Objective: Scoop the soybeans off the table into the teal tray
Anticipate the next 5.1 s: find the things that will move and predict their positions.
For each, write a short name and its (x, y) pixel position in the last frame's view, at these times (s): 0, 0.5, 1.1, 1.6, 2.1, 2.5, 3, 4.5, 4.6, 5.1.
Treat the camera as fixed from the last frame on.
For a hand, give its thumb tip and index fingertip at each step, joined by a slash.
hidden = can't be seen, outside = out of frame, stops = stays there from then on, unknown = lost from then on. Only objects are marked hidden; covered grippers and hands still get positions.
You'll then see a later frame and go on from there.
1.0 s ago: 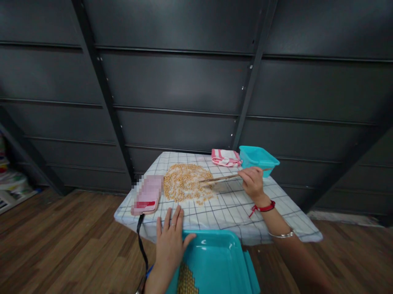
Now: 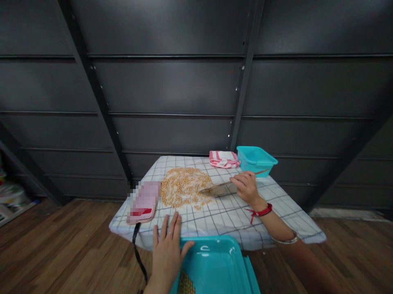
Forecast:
brown cardboard sheet: (230, 186) (228, 187) (227, 187) (233, 192) (227, 197) (228, 198) (224, 182) (214, 191) (216, 186) (220, 186)
right hand: (238, 181)/(228, 181) (239, 184)/(228, 183) (239, 183)/(228, 183) (243, 190)/(231, 190) (237, 197)/(226, 199) (237, 198)/(225, 198) (232, 176)/(225, 175) (229, 192)/(218, 193) (231, 190)/(219, 189) (230, 196)/(217, 193)

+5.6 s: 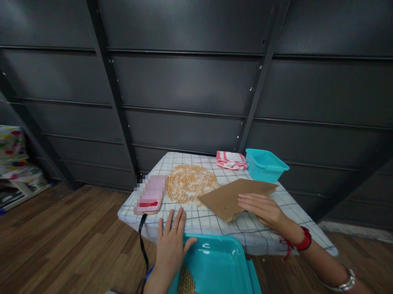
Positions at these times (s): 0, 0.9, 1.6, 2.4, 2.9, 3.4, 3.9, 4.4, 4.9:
brown cardboard sheet: (235, 198) (239, 213) (244, 204) (224, 188) (221, 182) (223, 178) (227, 174) (227, 181) (230, 181)
right hand: (253, 207)/(237, 205) (258, 223)/(240, 221) (263, 210)/(246, 210) (241, 188)/(229, 190) (235, 181)/(224, 183) (237, 173)/(228, 175) (238, 176)/(226, 175) (239, 181)/(227, 178) (242, 182)/(230, 177)

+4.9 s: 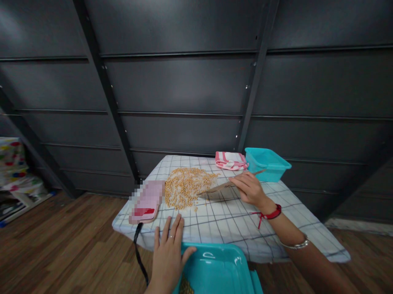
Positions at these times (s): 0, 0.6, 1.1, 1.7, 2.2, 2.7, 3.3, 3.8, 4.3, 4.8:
brown cardboard sheet: (227, 185) (228, 189) (229, 189) (228, 186) (224, 192) (226, 194) (223, 211) (211, 202) (206, 184) (204, 175)
pile of soybeans: (187, 186) (187, 186) (188, 186) (187, 186) (188, 186) (188, 186) (184, 186) (183, 186) (180, 179) (174, 183)
right hand: (240, 185)/(226, 180) (239, 188)/(225, 184) (240, 188)/(227, 185) (239, 186)/(227, 184) (237, 193)/(224, 192) (237, 196)/(226, 194) (236, 219)/(222, 218) (210, 209)/(200, 205) (201, 183)/(192, 179) (199, 173)/(191, 170)

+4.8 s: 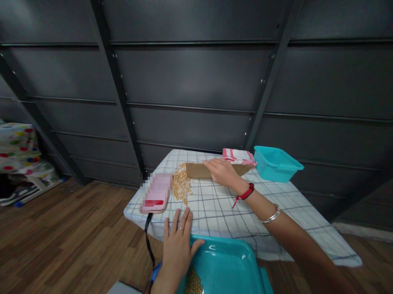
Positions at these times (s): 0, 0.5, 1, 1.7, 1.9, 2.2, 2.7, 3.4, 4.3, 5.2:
brown cardboard sheet: (218, 171) (219, 192) (217, 192) (223, 196) (220, 194) (218, 196) (212, 200) (212, 207) (212, 180) (225, 186)
pile of soybeans: (184, 177) (193, 176) (195, 177) (195, 178) (194, 177) (194, 178) (195, 178) (194, 178) (192, 171) (195, 175)
right hand: (213, 168)/(204, 166) (217, 191)/(205, 185) (213, 194)/(203, 189) (226, 195)/(215, 191) (217, 195)/(207, 191) (215, 197)/(205, 192) (207, 208)/(199, 203) (206, 221)/(198, 212) (205, 181)/(196, 177) (227, 187)/(215, 183)

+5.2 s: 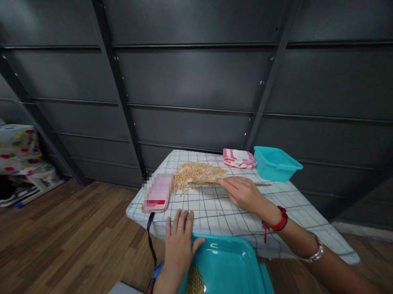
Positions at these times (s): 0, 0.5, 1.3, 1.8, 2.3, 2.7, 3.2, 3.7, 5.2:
brown cardboard sheet: (226, 185) (218, 188) (274, 216) (279, 236) (241, 184) (244, 185) (237, 181) (240, 184) (226, 201)
right hand: (228, 186)/(216, 181) (212, 193)/(202, 190) (277, 218)/(255, 212) (294, 244)/(270, 238) (238, 187)/(228, 182) (240, 188)/(229, 183) (234, 184)/(225, 180) (234, 188)/(224, 184) (245, 198)/(230, 199)

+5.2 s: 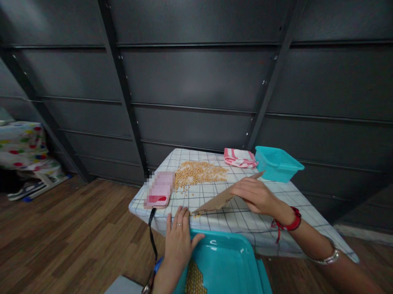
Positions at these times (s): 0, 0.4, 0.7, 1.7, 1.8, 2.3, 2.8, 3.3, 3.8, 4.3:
brown cardboard sheet: (225, 198) (223, 198) (225, 197) (280, 217) (272, 217) (275, 208) (271, 211) (268, 213) (241, 186) (235, 193)
right hand: (244, 195)/(229, 195) (242, 197)/(227, 199) (244, 195)/(230, 196) (275, 210)/(259, 200) (267, 209)/(251, 199) (291, 208)/(272, 204) unknown

